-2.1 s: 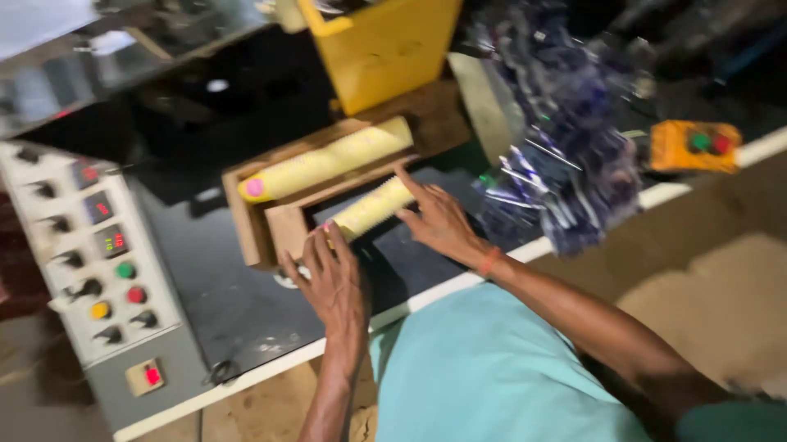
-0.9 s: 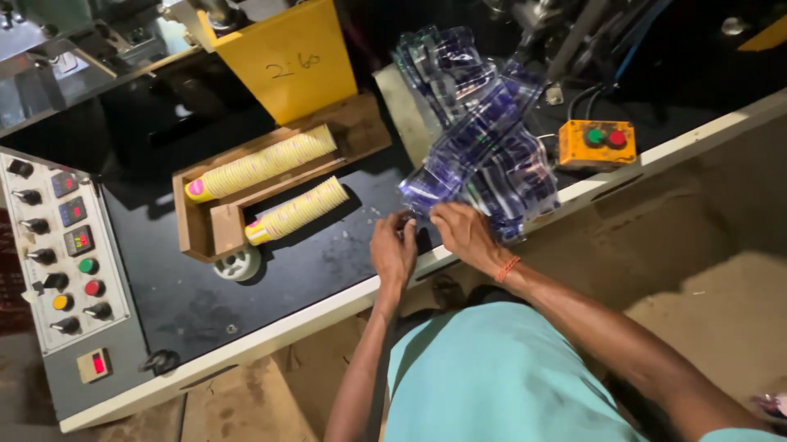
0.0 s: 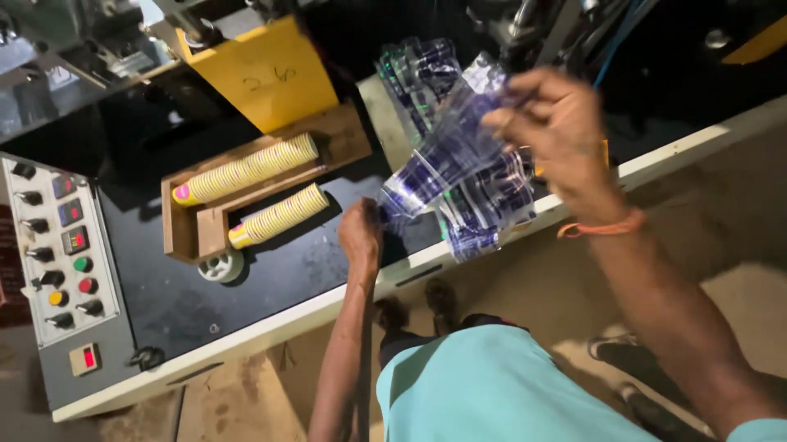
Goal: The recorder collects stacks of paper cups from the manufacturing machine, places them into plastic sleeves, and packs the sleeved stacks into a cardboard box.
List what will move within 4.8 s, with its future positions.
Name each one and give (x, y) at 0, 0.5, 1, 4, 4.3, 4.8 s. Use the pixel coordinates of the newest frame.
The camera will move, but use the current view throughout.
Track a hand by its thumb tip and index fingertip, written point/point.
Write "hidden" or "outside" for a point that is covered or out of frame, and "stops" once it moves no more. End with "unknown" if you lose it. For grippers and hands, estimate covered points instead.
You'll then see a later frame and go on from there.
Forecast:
clear plastic sleeve with blue print: (445, 153) (498, 159) hidden hidden hidden hidden
left hand: (375, 215)/(372, 207) (407, 211)/(387, 177) (405, 215)/(381, 173) unknown
right hand: (494, 114)/(503, 99) (519, 66)/(553, 58) unknown

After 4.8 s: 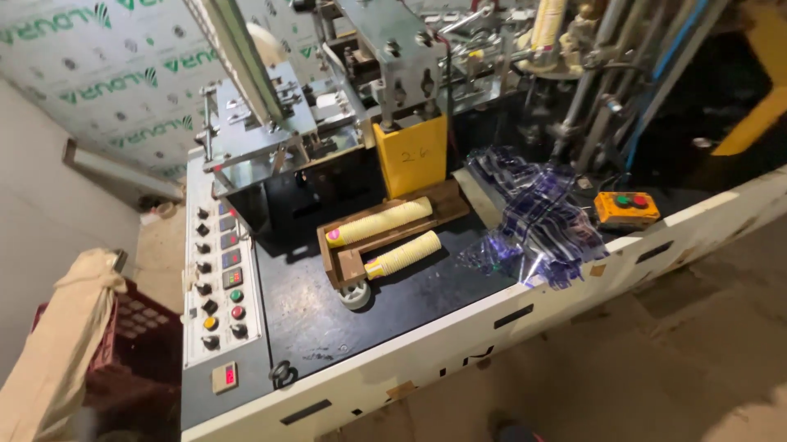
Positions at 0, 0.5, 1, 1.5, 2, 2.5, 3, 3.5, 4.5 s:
long stack of yellow paper cups: (379, 222) (379, 222) (381, 220) (395, 214) (465, 368) outside outside outside outside
clear plastic sleeve with blue print: hidden (427, 402) (331, 290) (379, 272) (375, 282) (414, 366) (464, 326) (462, 329) outside

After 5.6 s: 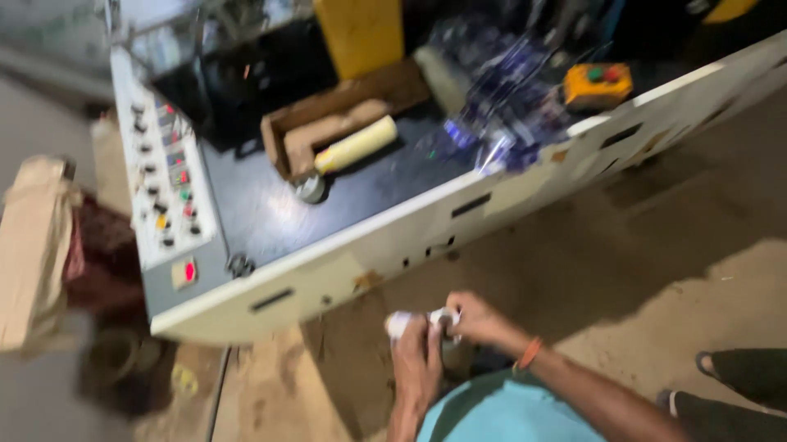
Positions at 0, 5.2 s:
left hand: (432, 323)/(428, 331) (417, 327)/(410, 320)
right hand: (443, 326)/(453, 319) (422, 324)/(422, 331)

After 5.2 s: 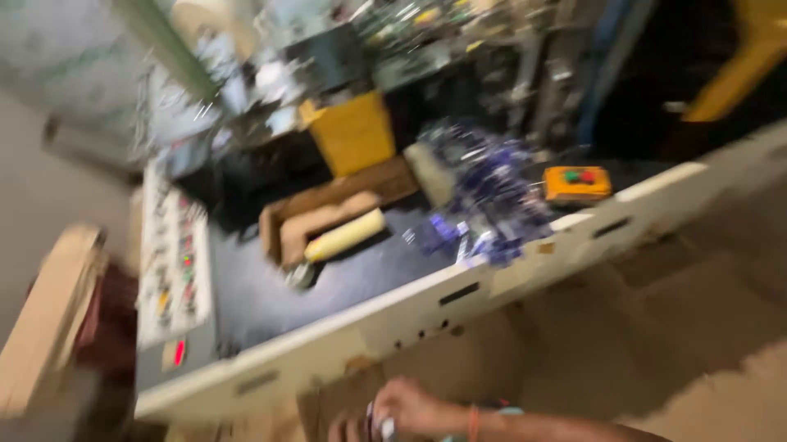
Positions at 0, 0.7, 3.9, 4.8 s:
long stack of yellow paper cups: (379, 428) outside hidden hidden
short stack of yellow paper cups: (346, 235) (346, 235) (346, 235) (369, 238)
clear plastic sleeve with blue print: (381, 428) outside hidden hidden
left hand: (373, 415)/(366, 407) outside unknown
right hand: (380, 412)/(381, 419) outside outside/(390, 434) (364, 233)/(373, 213)

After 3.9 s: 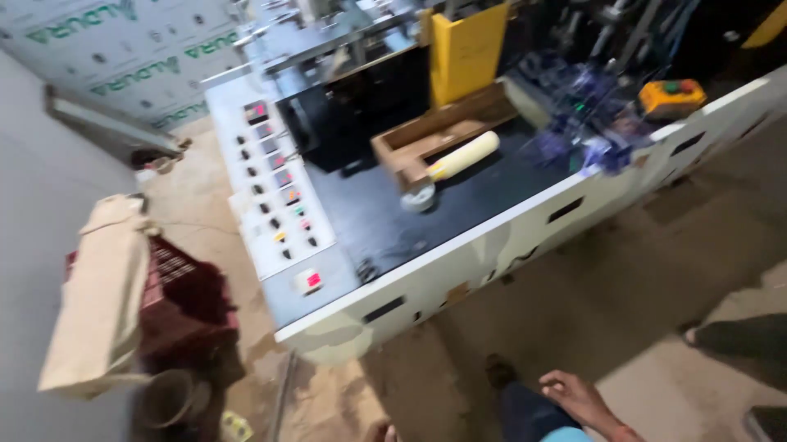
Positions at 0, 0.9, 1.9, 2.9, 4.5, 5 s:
short stack of yellow paper cups: (464, 156) (515, 179) (464, 151) (469, 144) stops
right hand: (541, 390)/(538, 384) (546, 169)/(551, 151) (490, 154)/(492, 117) (533, 166)/(533, 154) outside outside

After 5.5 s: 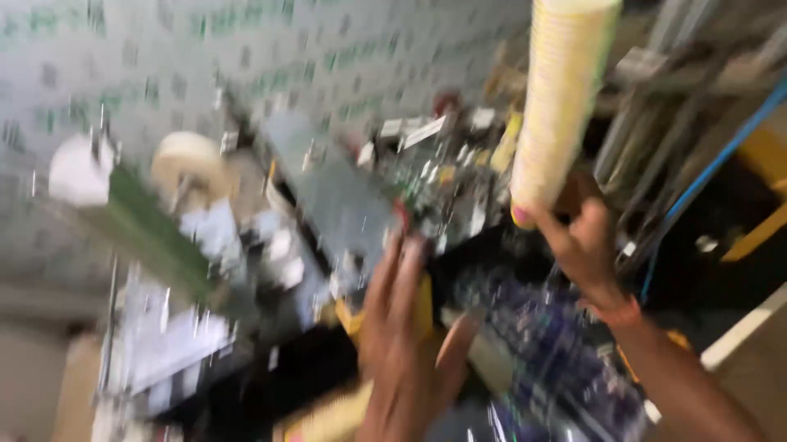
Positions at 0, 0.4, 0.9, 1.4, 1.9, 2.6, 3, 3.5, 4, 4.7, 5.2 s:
short stack of yellow paper cups: (330, 417) (330, 417) (330, 417) (330, 417) (324, 435) (325, 440) (325, 441) (326, 437) (328, 435) (327, 433) (322, 437)
tall stack of yellow paper cups: (559, 104) (473, 380) (432, 366) (423, 379) (423, 375) (425, 373) (446, 360) stops
single yellow paper cup: hidden hidden hidden hidden hidden hidden hidden (398, 399) (416, 393) (541, 435) (490, 337)
left hand: (465, 321)/(411, 263) (514, 369)/(523, 336) (479, 349)/(491, 324) outside/(439, 420) (391, 415)/(375, 388) (402, 404)/(384, 381) (399, 418)/(386, 382) (403, 420)/(392, 387) (403, 416)/(391, 389) (408, 412)/(398, 382) (401, 413)/(384, 380)
right hand: (529, 211)/(544, 175) (449, 416)/(443, 374) (408, 404)/(401, 394) outside (408, 405)/(394, 372) (410, 402)/(394, 370) (422, 398)/(409, 363) (406, 407)/(406, 400) (430, 399)/(427, 400) (528, 391)/(525, 403) (477, 341)/(480, 325)

